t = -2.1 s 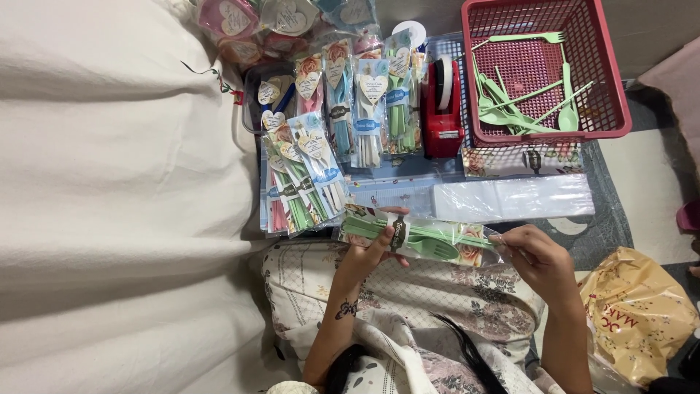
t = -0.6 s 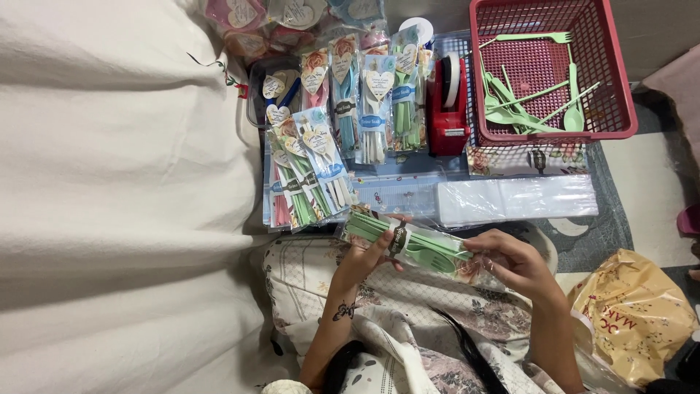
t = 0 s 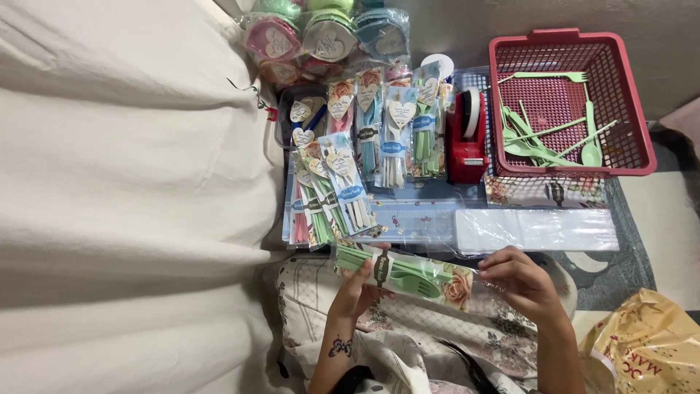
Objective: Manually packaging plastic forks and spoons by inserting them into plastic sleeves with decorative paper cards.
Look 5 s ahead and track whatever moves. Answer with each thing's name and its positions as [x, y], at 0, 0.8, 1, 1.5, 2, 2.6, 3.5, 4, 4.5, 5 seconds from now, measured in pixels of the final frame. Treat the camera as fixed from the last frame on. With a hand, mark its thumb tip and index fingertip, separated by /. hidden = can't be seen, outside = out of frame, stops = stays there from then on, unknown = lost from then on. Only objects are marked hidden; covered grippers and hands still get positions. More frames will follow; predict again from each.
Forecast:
clear sleeve of green cutlery with floral card: [405, 275] [309, 285] [305, 292] [286, 277] [340, 246] [389, 243] [392, 242] [400, 248] [406, 266] [431, 269]
heart-shaped paper tag: [303, 137] [303, 137] [298, 136] [295, 125] [457, 223] [460, 243] [444, 243] [444, 250] [419, 270] hidden
left hand: [370, 260]/[390, 248] [272, 285]/[289, 265] [267, 290]/[287, 270] [250, 282]/[267, 260] [326, 258]/[326, 239] [374, 257]/[373, 248] [388, 245]/[390, 256] [385, 278]/[385, 254] [401, 302]/[390, 247] [426, 289]/[425, 277]
right hand: [486, 287]/[479, 277] [300, 140]/[299, 139] [287, 131]/[297, 128] [300, 124]/[303, 120] [471, 224]/[471, 216] [479, 255]/[470, 246] [469, 252]/[457, 237] [476, 252]/[462, 244] [453, 267]/[440, 267] [462, 282]/[463, 257]

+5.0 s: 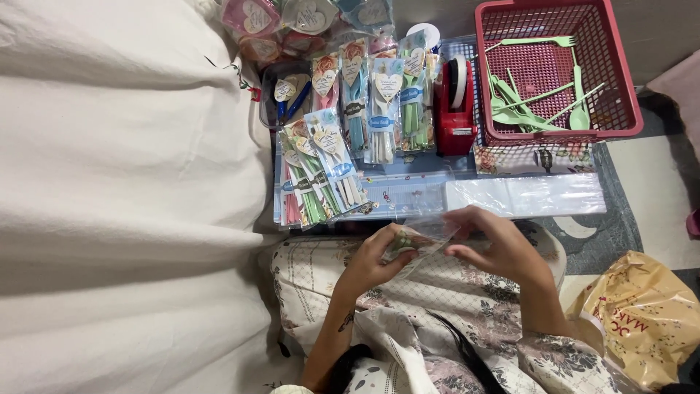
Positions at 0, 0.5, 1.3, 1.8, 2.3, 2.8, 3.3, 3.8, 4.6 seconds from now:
clear sleeve of green cutlery with floral card: [418, 239] [432, 257] [417, 208] [415, 207] [411, 214] stops
small piece of clear tape: hidden hidden hidden hidden hidden hidden hidden [455, 131] [449, 163]
left hand: [413, 258]/[413, 246] [405, 263]/[414, 260] [410, 247]/[407, 253] [398, 248]/[406, 242] [398, 254]/[411, 246] stops
right hand: [449, 249]/[449, 224] [449, 265]/[452, 261] [435, 247]/[442, 251] [435, 241]/[449, 243] [464, 155]/[466, 134] [470, 132]/[462, 116] [468, 121]/[466, 110] [466, 134]/[463, 127] [458, 172]/[454, 162]

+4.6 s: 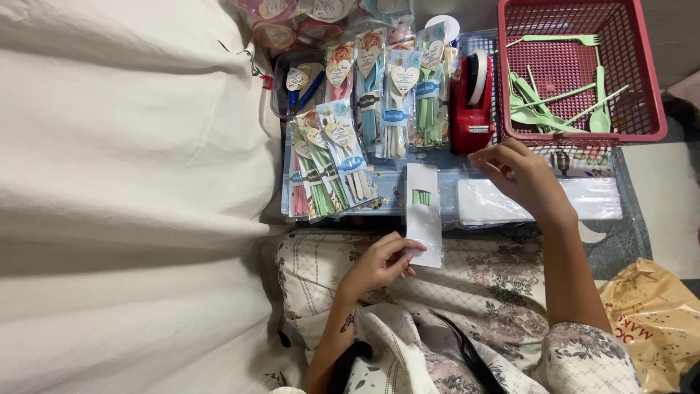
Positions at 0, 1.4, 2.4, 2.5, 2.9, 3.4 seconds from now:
clear sleeve of green cutlery with floral card: [423, 214] [421, 204] [412, 224] [405, 236] [378, 158] [350, 121]
heart-shaped paper tag: hidden hidden hidden hidden [380, 133] [345, 87]
small piece of clear tape: [468, 161] [419, 223] hidden hidden hidden hidden
left hand: [409, 256]/[422, 248] [399, 233]/[406, 208] [385, 244]/[386, 221] [374, 256]/[375, 232] [302, 258]/[307, 232] [303, 247]/[308, 240]
right hand: [476, 170]/[473, 161] [448, 236]/[423, 224] [437, 227]/[415, 207] [430, 223]/[405, 205] [383, 199]/[376, 188] [369, 172]/[370, 136]

